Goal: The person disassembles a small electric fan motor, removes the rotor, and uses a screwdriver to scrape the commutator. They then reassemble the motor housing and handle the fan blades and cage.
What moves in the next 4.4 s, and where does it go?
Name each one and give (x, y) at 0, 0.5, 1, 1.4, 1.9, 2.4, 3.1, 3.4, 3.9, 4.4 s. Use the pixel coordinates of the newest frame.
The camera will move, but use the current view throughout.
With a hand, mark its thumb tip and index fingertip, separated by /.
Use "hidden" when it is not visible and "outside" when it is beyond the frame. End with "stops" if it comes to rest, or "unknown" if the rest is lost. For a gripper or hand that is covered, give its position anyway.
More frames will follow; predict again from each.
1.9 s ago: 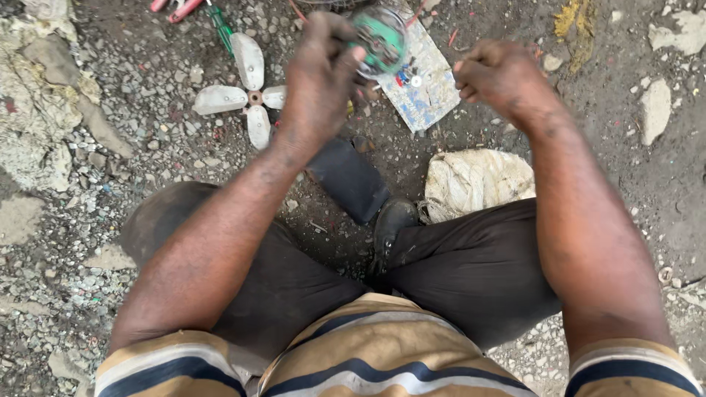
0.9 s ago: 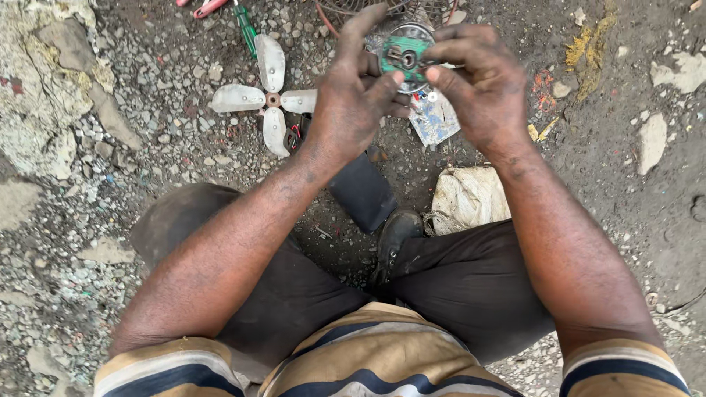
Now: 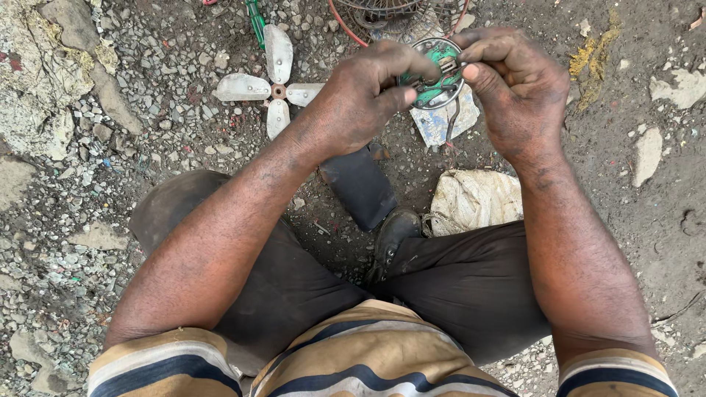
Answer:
round motor end cap with green brush plate and wires: (434, 73) (428, 80) (421, 87) (421, 80) (420, 79) (415, 83) (422, 88) (416, 85) stops
left hand: (418, 95)/(434, 76) (428, 106)/(429, 89) (436, 86)/(439, 62) (437, 78)/(438, 51) (433, 81)/(437, 52) (435, 84)/(437, 69) (431, 77)/(441, 63) (427, 72)/(438, 48) (429, 69)/(442, 40) (426, 68)/(429, 60)
right hand: (465, 66)/(469, 60) (460, 72)/(463, 64) (457, 74)/(462, 64) (461, 68)/(462, 65) (450, 81)/(460, 78) (448, 79)/(452, 76) (461, 62)/(451, 80) (450, 69)/(446, 69) (445, 69)/(472, 55) (432, 80)/(442, 73)

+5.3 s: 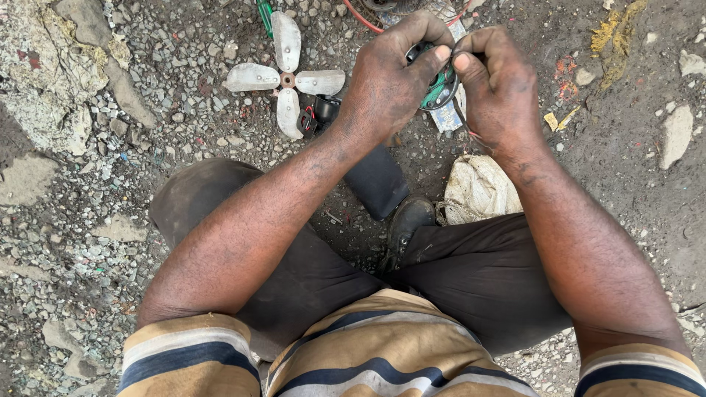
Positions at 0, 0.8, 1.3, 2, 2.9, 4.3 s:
round motor end cap with green brush plate and wires: (432, 77) (431, 77) (431, 79) (434, 76) (434, 86) (368, 56)
left hand: (444, 53)/(446, 47) (445, 53)/(447, 52) (446, 53)/(447, 49) (449, 47)/(447, 46) (447, 53)/(451, 49) (363, 6)/(376, 25)
right hand: (455, 58)/(462, 56) (457, 65)/(461, 63) (462, 73)/(464, 65) (461, 53)/(471, 63) (459, 60)/(461, 55) (442, 77)/(438, 56)

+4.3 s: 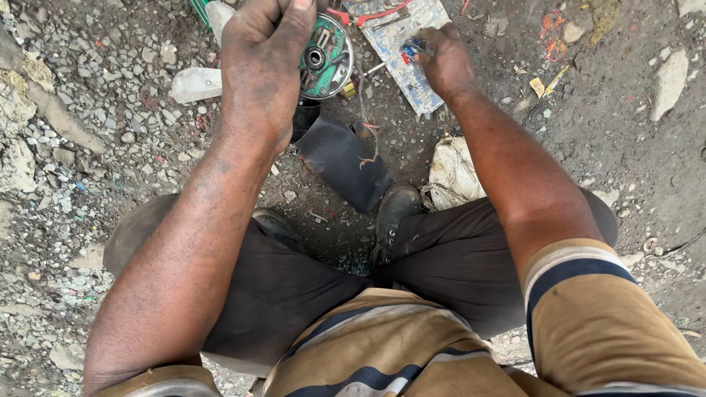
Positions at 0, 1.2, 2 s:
round motor end cap with green brush plate and wires: (320, 58) (332, 66) (367, 97)
left hand: (303, 1)/(323, 20) (328, 12)/(345, 24) (399, 49)/(393, 23)
right hand: (414, 48)/(407, 24) (424, 7)/outside (414, 17)/(404, 9)

